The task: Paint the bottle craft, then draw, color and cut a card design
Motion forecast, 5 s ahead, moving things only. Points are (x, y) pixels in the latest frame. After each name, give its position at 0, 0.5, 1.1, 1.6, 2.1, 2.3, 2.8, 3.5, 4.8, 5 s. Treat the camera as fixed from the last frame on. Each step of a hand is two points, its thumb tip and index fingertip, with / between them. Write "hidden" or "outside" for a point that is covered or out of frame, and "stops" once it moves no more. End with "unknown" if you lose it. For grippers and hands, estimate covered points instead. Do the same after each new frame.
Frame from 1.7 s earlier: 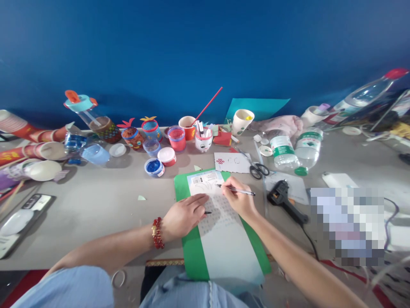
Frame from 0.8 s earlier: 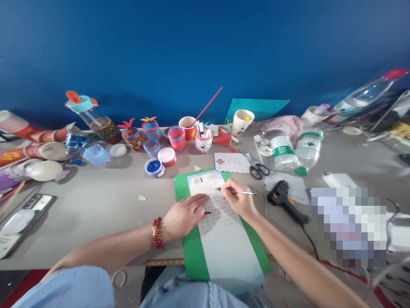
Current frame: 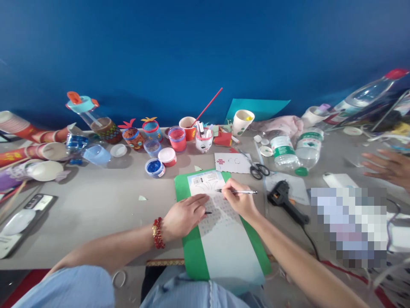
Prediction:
black and white gel pen: (237, 192) (235, 192) (234, 192) (231, 191) (231, 192) (231, 192) (226, 192) (226, 192) (237, 186) (237, 184)
right hand: (225, 189)/(228, 196) (222, 189)/(224, 195) (222, 190)/(225, 196) (218, 191)/(220, 195) (219, 192)/(221, 195) (220, 191)/(222, 196) (214, 190)/(216, 195) (215, 191)/(217, 197) (224, 180)/(218, 177) (224, 180)/(218, 179)

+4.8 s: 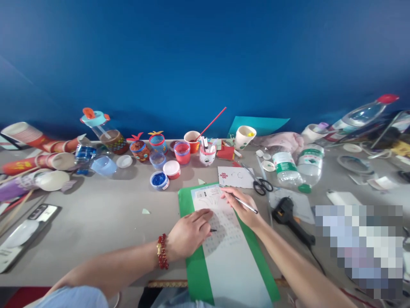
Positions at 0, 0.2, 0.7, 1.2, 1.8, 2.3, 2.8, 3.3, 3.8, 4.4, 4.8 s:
black and white gel pen: (241, 202) (241, 200) (238, 199) (239, 200) (231, 207) (231, 207) (237, 205) (234, 205) (238, 203) stops
right hand: (228, 195)/(222, 192) (228, 196)/(222, 193) (226, 194)/(219, 190) (225, 197)/(222, 194) (218, 205)/(219, 209) (218, 207)/(219, 211) (222, 204)/(223, 208) (222, 204)/(224, 209) (227, 201)/(228, 208) stops

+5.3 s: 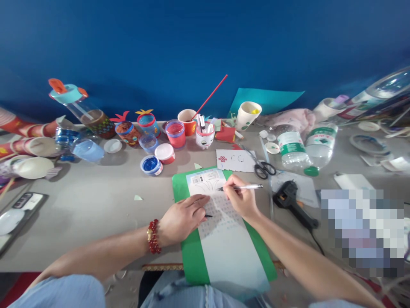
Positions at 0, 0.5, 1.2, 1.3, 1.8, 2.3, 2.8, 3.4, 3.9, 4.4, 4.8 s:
black and white gel pen: (240, 187) (244, 183) (243, 180) (244, 182) (235, 174) (229, 175) (230, 175) (230, 174) (240, 200) (234, 217) (240, 242)
black pen cap: (208, 216) (208, 210) (204, 205) (205, 206) (206, 207) (207, 211) (207, 211) (205, 208) (201, 197) (205, 209) (209, 231)
left hand: (205, 218)/(203, 216) (205, 213)/(206, 208) (203, 211)/(206, 202) (203, 212)/(206, 204) (204, 213)/(205, 207) (204, 212)/(205, 208) (203, 212)/(205, 208) (202, 211)/(205, 209) (193, 202)/(195, 207) (199, 217)/(198, 219) (204, 247)/(206, 242)
right hand: (228, 187)/(230, 194) (229, 175)/(226, 174) (227, 177)/(225, 176) (228, 179)/(225, 179) (220, 176)/(222, 177) (217, 175)/(219, 180) (218, 175)/(219, 178) (218, 173)/(218, 174) (221, 196)/(220, 201) (213, 211)/(210, 215) (221, 234)/(197, 221)

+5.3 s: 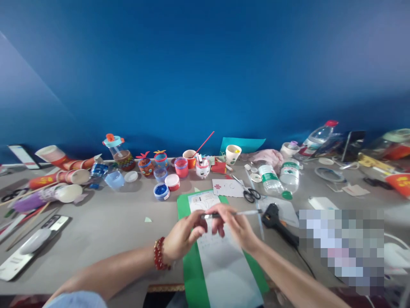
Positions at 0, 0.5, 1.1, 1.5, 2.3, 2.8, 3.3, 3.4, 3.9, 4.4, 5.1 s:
black and white gel pen: (233, 214) (216, 193) (205, 180) stops
black pen cap: (211, 216) (203, 196) (198, 183) stops
white marker with teal tip: hidden hidden hidden hidden (207, 153) (213, 186) (218, 213) (219, 214) (229, 223) (229, 205) (230, 215)
white marker cap: hidden hidden hidden hidden hidden (206, 200) (202, 223) (203, 225) (204, 235) (192, 241) (179, 248)
left hand: (203, 232)/(209, 224) (209, 243)/(210, 235) (208, 244)/(210, 236) (207, 241)/(210, 234) (205, 234)/(211, 225) (202, 226)/(200, 221) (203, 226)/(200, 229) (204, 227)/(199, 232) (209, 233)/(201, 250) (207, 238)/(210, 232) (176, 246)/(176, 247)
right hand: (220, 208)/(206, 209) (223, 180)/(220, 182) (221, 188)/(220, 189) (211, 166)/(211, 164) (210, 146)/(210, 147) (218, 170)/(219, 171) (208, 209)/(213, 218) (210, 208)/(213, 220) (215, 220)/(214, 233) (219, 203)/(215, 201) (221, 211)/(217, 210)

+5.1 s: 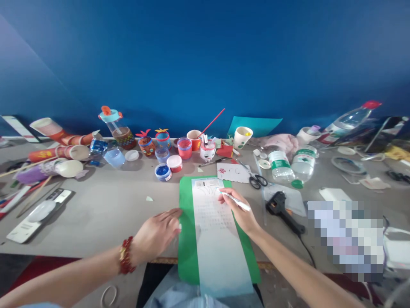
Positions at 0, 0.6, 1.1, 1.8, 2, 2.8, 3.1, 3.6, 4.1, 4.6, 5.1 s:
white marker with teal tip: (234, 200) (236, 202) (219, 181) (215, 182) (214, 182) (215, 183) stops
left hand: (178, 225)/(178, 225) (208, 223)/(205, 218) stops
right hand: (226, 196)/(221, 194) (225, 197)/(222, 197) (212, 183)/(212, 186) (208, 183)/(209, 188) (208, 183)/(208, 188) (209, 184)/(209, 188) (209, 185)/(210, 188) (210, 185)/(211, 189) stops

